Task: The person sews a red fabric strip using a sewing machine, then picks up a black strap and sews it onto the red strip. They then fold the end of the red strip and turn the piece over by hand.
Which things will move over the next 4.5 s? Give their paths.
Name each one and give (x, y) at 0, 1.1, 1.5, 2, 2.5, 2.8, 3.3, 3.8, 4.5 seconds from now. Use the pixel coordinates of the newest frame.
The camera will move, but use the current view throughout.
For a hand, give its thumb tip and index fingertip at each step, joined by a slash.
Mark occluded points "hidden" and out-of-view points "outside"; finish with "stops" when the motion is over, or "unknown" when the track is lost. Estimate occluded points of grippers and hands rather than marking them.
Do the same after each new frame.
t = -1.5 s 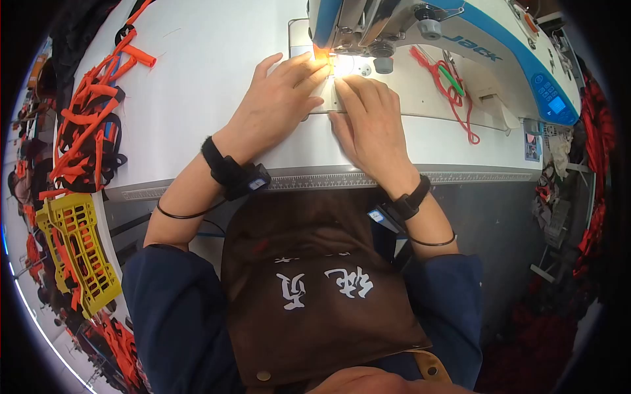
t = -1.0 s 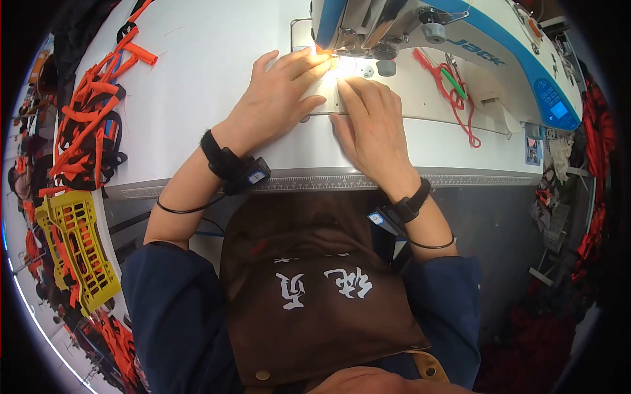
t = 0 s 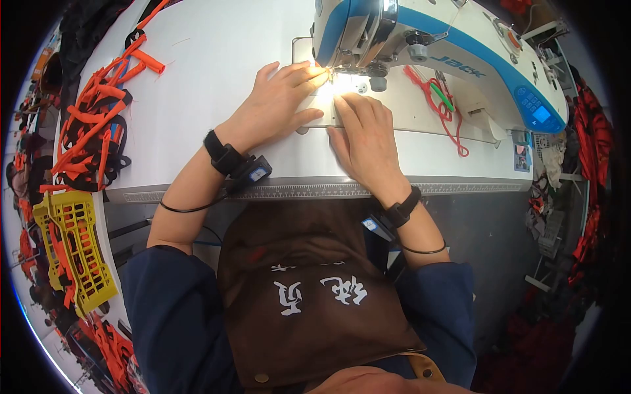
black strap with orange-red fabric ends: (319, 67) (257, 60) (221, 149) (323, 158) (357, 113) (339, 124) (334, 106) (341, 87) (339, 82)
left hand: (319, 111)/(325, 75) (245, 153)/(240, 152) (315, 282)/(320, 273) (293, 169)/(296, 157) (280, 125)/(288, 117) (286, 116)/(298, 115) (290, 129)/(310, 111) (316, 92)/(322, 84) (310, 103)/(329, 85)
right hand: (333, 130)/(341, 99) (304, 136)/(304, 113) (247, 161)/(240, 127) (352, 161)/(343, 172) (381, 126)/(372, 115) (364, 137)/(355, 115) (358, 127)/(347, 105) (348, 106)/(336, 93) (352, 109)/(340, 86)

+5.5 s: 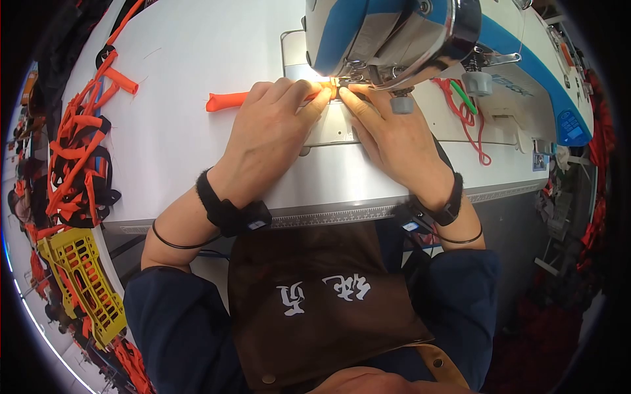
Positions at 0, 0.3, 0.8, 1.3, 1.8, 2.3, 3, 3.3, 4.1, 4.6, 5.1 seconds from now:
black strap with orange-red fabric ends: (341, 87) (341, 87) (340, 87) (337, 88) (337, 90) (338, 89) (337, 83) (337, 82) (407, 79) (333, 114) (333, 112)
left hand: (306, 118)/(327, 95) (314, 115)/(327, 94) (316, 115)/(327, 95) (318, 117)/(328, 97) (316, 117)/(328, 95) (319, 118)/(328, 95) (317, 119)/(325, 90) (316, 118)/(321, 90) (322, 113)/(321, 98) (319, 114)/(323, 93) (320, 118)/(326, 94)
right hand: (355, 120)/(351, 101) (356, 119)/(346, 95) (356, 119)/(355, 106) (356, 119)/(351, 103) (358, 119)/(350, 97) (358, 116)/(350, 95) (358, 113)/(355, 101) (357, 111)/(355, 101) (368, 119)/(360, 104) (350, 132)/(340, 102) (349, 133)/(342, 102)

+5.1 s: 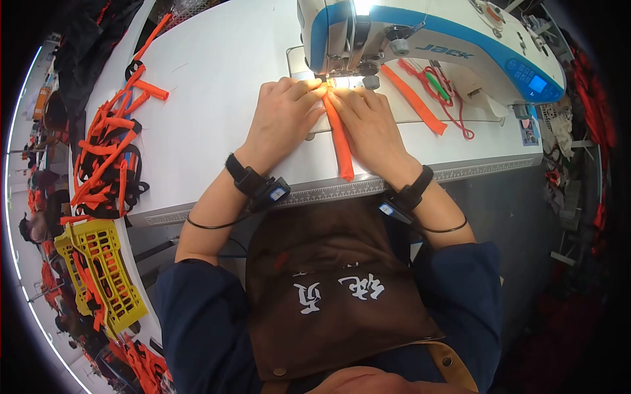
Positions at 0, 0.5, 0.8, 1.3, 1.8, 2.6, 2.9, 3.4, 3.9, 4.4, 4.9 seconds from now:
black strap with orange-red fabric ends: (329, 103) (330, 107) (329, 99) (336, 107) (332, 98) (327, 92) (327, 91) (326, 91) (328, 98) (328, 99) (325, 93)
left hand: (320, 109)/(323, 90) (319, 110)/(321, 89) (337, 152)/(334, 130) (335, 172)/(333, 162) (331, 169)/(334, 164) (324, 107)/(315, 92) (328, 110)/(317, 93) (328, 119)/(313, 91) (321, 114)/(323, 92) (323, 119)/(324, 92) (320, 108)/(320, 83)
right hand: (344, 119)/(335, 94) (345, 120)/(335, 98) (355, 174)/(359, 157) (350, 181)/(354, 177) (338, 121)/(334, 112) (350, 112)/(345, 100) (344, 114)/(339, 101) (342, 118)/(339, 109) (344, 135)/(342, 130) (342, 136)/(341, 130) (341, 128)/(338, 121)

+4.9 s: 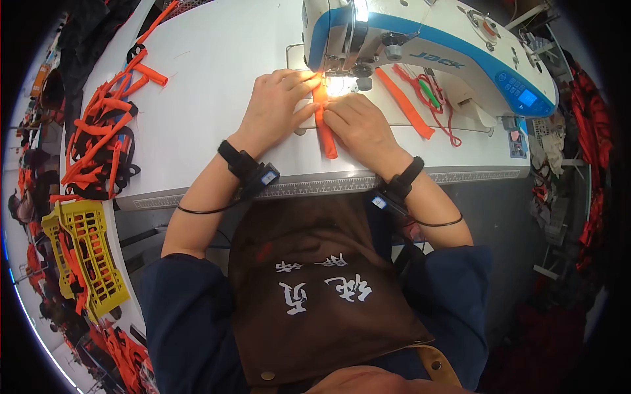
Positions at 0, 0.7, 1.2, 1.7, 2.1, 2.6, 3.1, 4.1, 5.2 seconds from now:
left hand: (314, 105)/(316, 81) (314, 92)/(310, 71) (316, 106)/(303, 88) (317, 113)/(308, 90) (316, 116)/(307, 92) (321, 116)/(310, 92) (313, 106)/(313, 79) (312, 94)/(309, 68) (326, 108)/(320, 98)
right hand: (333, 125)/(330, 118) (334, 117)/(327, 106) (331, 109)/(327, 102) (330, 114)/(326, 105) (328, 115)/(324, 106) (331, 119)/(327, 109) (333, 129)/(330, 123) (333, 114)/(326, 104) (331, 101)/(332, 94)

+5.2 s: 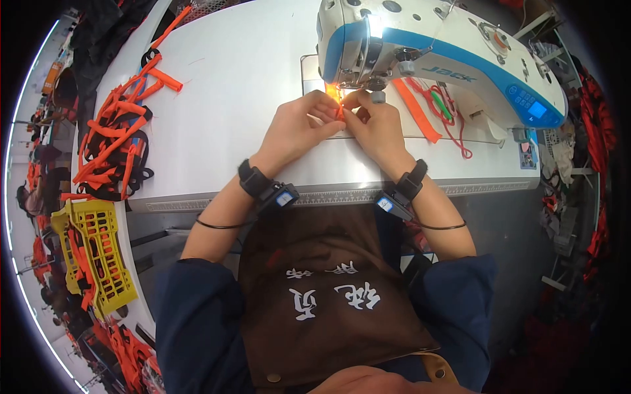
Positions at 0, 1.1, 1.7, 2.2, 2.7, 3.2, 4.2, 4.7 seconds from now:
left hand: (339, 120)/(334, 110) (330, 108)/(328, 99) (337, 109)/(325, 93) (331, 101)/(325, 92) (337, 107)/(333, 99) (339, 107)/(336, 101) (318, 106)/(316, 99) (324, 105)/(318, 93)

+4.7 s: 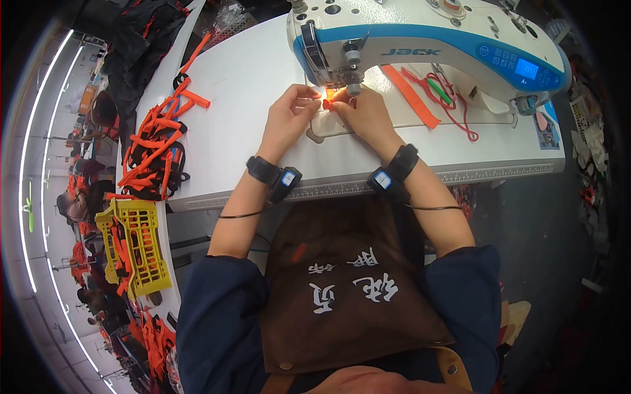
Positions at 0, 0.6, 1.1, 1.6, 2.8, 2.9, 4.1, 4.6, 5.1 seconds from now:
left hand: (322, 106)/(317, 97) (328, 108)/(324, 101) (325, 113)/(325, 107) (324, 107)/(324, 102) (323, 107)/(320, 100) (323, 107)/(320, 102) (329, 105)/(327, 105) (325, 104)/(325, 97) (328, 110)/(325, 103)

